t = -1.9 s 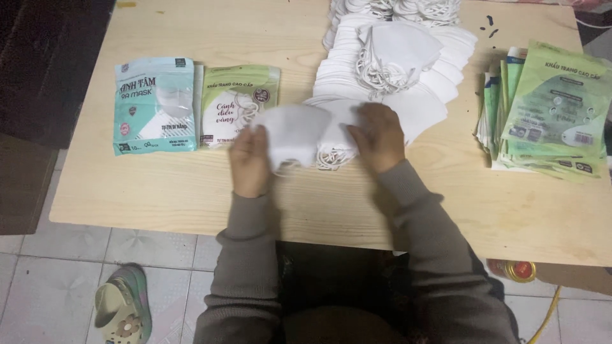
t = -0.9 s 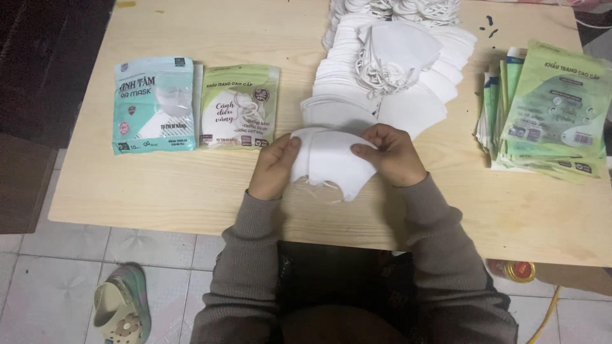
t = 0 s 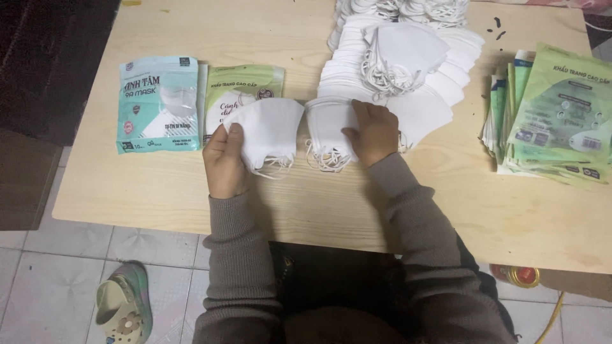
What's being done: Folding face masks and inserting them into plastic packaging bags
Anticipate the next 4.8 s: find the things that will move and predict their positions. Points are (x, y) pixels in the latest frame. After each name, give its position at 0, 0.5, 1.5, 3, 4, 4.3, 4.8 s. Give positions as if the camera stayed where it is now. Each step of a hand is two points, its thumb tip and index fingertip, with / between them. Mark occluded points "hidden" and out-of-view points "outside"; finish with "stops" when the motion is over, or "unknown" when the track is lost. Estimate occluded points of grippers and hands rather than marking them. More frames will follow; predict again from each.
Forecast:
stack of white face masks: (268, 132) (270, 132) (319, 157) (271, 133) (305, 154) (311, 158) (280, 134)
white face mask: (333, 129) (353, 129) (334, 156) hidden hidden hidden hidden
white face mask: hidden hidden hidden (333, 131) (334, 157) (323, 160) hidden
left hand: (235, 124)/(241, 115) (250, 125)/(255, 117) (303, 138)/(314, 130) (243, 124)/(243, 113) (287, 131)/(292, 119) (297, 138)/(300, 122) (251, 127)/(249, 112)
right hand: (346, 129)/(355, 102) (377, 120)/(385, 109) (345, 141)/(351, 132) (352, 128)/(357, 114) (347, 138)/(349, 132) (335, 140)/(338, 135) (354, 133)/(366, 101)

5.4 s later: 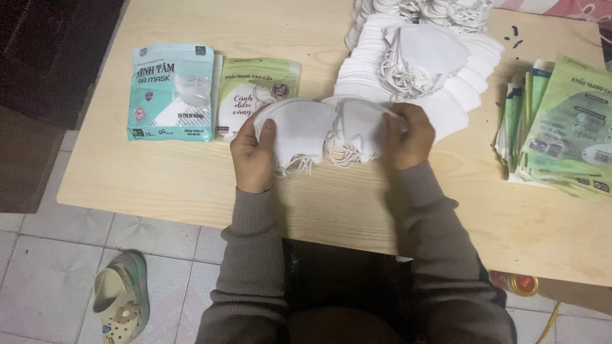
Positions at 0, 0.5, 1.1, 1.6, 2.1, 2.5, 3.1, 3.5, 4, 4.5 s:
stack of white face masks: (296, 132) (311, 145) (321, 146) (304, 135) (305, 138) (338, 158) (351, 161) (326, 143) (308, 133) (311, 133)
white face mask: (363, 128) (344, 148) hidden hidden hidden hidden hidden hidden hidden hidden
white face mask: hidden hidden hidden (361, 128) (391, 113) (355, 160) hidden hidden hidden hidden
white face mask: hidden hidden hidden hidden hidden hidden hidden hidden (367, 128) (387, 122)
left hand: (269, 121)/(268, 106) (294, 124)/(294, 111) (299, 128)/(302, 116) (276, 121)/(275, 109) (281, 123)/(280, 111) (321, 136)/(324, 123) (342, 148)/(334, 115) (309, 140)/(321, 130) (290, 133)/(298, 121) (298, 131)/(301, 121)
right hand: (391, 115)/(394, 110) (360, 130)/(367, 120) (357, 126)/(357, 120) (378, 124)/(387, 117) (415, 107)/(420, 106) (367, 144)/(372, 137) (369, 146)/(374, 141) (386, 130)/(389, 120) (391, 128)/(398, 125) (417, 119)/(421, 116)

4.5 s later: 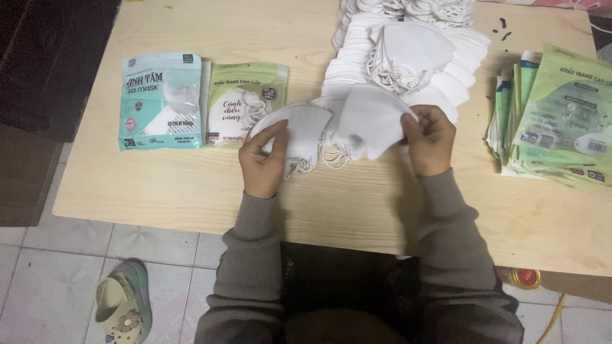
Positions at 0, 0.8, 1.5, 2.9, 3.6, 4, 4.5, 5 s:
stack of white face masks: (297, 135) (317, 149) (312, 148) (322, 161) (323, 152) (303, 141) (310, 146) (321, 151)
white face mask: hidden (359, 119) (372, 118) (354, 141) hidden hidden hidden hidden
white face mask: hidden hidden hidden hidden hidden (357, 123) (363, 134) (327, 151)
left hand: (284, 133)/(286, 123) (293, 133)/(298, 127) (288, 131)/(295, 128) (304, 135)/(315, 139) (301, 132)/(310, 130) (278, 127)/(281, 120) (289, 129)/(294, 125) (302, 132)/(304, 126)
right hand: (404, 115)/(407, 112) (372, 130)/(386, 113) (401, 117)/(405, 113) (387, 130)/(388, 124) (371, 129)/(381, 120) (384, 121)/(391, 120) (395, 118)/(398, 117) (357, 136)/(357, 134)

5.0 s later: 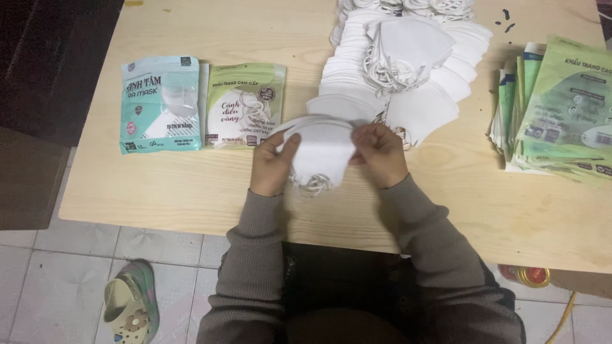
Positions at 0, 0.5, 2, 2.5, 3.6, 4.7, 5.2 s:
stack of white face masks: (318, 151) (278, 132) (342, 141) stops
white face mask: hidden (420, 110) (400, 126) (352, 149) hidden hidden hidden
left hand: (298, 133)/(300, 127) (247, 125)/(245, 118) (326, 119)/(330, 109) (326, 122)/(333, 115) (321, 126)/(322, 114) stops
right hand: (355, 136)/(355, 133) (344, 125)/(356, 109) (435, 114)/(424, 113) (378, 132)/(372, 132) (446, 106)/(450, 103) (425, 123)/(448, 98) (435, 124)/(447, 110)

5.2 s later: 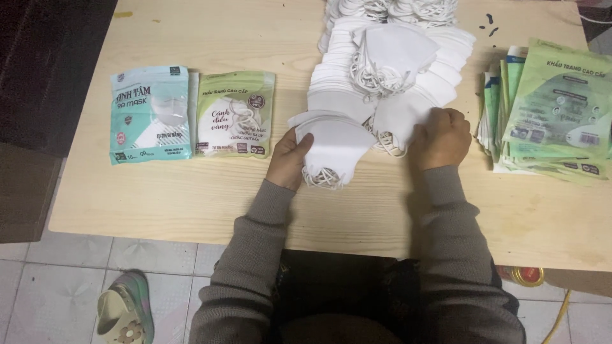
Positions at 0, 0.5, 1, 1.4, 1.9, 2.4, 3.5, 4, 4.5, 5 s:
stack of white face masks: (334, 148) (334, 149) (329, 150) (337, 153) (251, 119) (260, 123) (333, 148) (342, 157) (345, 154) (339, 151)
white face mask: (402, 118) (411, 123) (363, 142) (343, 152) hidden hidden hidden hidden hidden hidden
small bunch of white face masks: hidden hidden hidden hidden (318, 138) (337, 143) hidden hidden hidden hidden
white face mask: hidden hidden hidden hidden hidden hidden (390, 132) (345, 158) hidden hidden
white face mask: hidden hidden hidden hidden hidden hidden hidden hidden (394, 126) (409, 122)
left hand: (312, 132)/(312, 120) (313, 132)/(313, 121) (314, 133)/(315, 122) (317, 135)/(317, 123) (222, 119)/(224, 105) (230, 121)/(230, 107) (318, 133)/(318, 121) (327, 137)/(328, 125) (324, 136)/(326, 125) (322, 133)/(322, 122)
right hand: (424, 127)/(434, 113) (437, 120)/(443, 116) (378, 137)/(386, 124) (356, 145)/(364, 141) (327, 138)/(345, 111) (347, 142)/(357, 127) (414, 121)/(417, 116) (357, 141)/(359, 135) (408, 130)/(423, 114) (430, 119)/(443, 113)

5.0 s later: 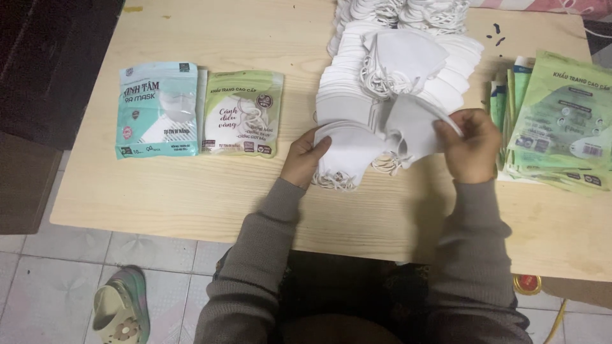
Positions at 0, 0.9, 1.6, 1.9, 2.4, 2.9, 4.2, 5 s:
white face mask: hidden hidden (402, 135) (404, 142) (380, 151) (358, 149) hidden hidden
white face mask: hidden hidden hidden hidden hidden hidden (395, 127) (417, 126)
left hand: (330, 135)/(330, 123) (330, 139)/(328, 117) (334, 142)/(343, 141) (330, 145)/(339, 137) (328, 126)/(339, 128) (330, 127)/(334, 123) (314, 130)/(321, 121) (310, 130)/(315, 120)
right hand: (438, 124)/(452, 119) (380, 134)/(388, 126) (426, 128)/(434, 123) (423, 135)/(432, 126) (397, 136)/(400, 121) (388, 136)/(386, 128) (405, 129)/(423, 109) (443, 120)/(448, 114)

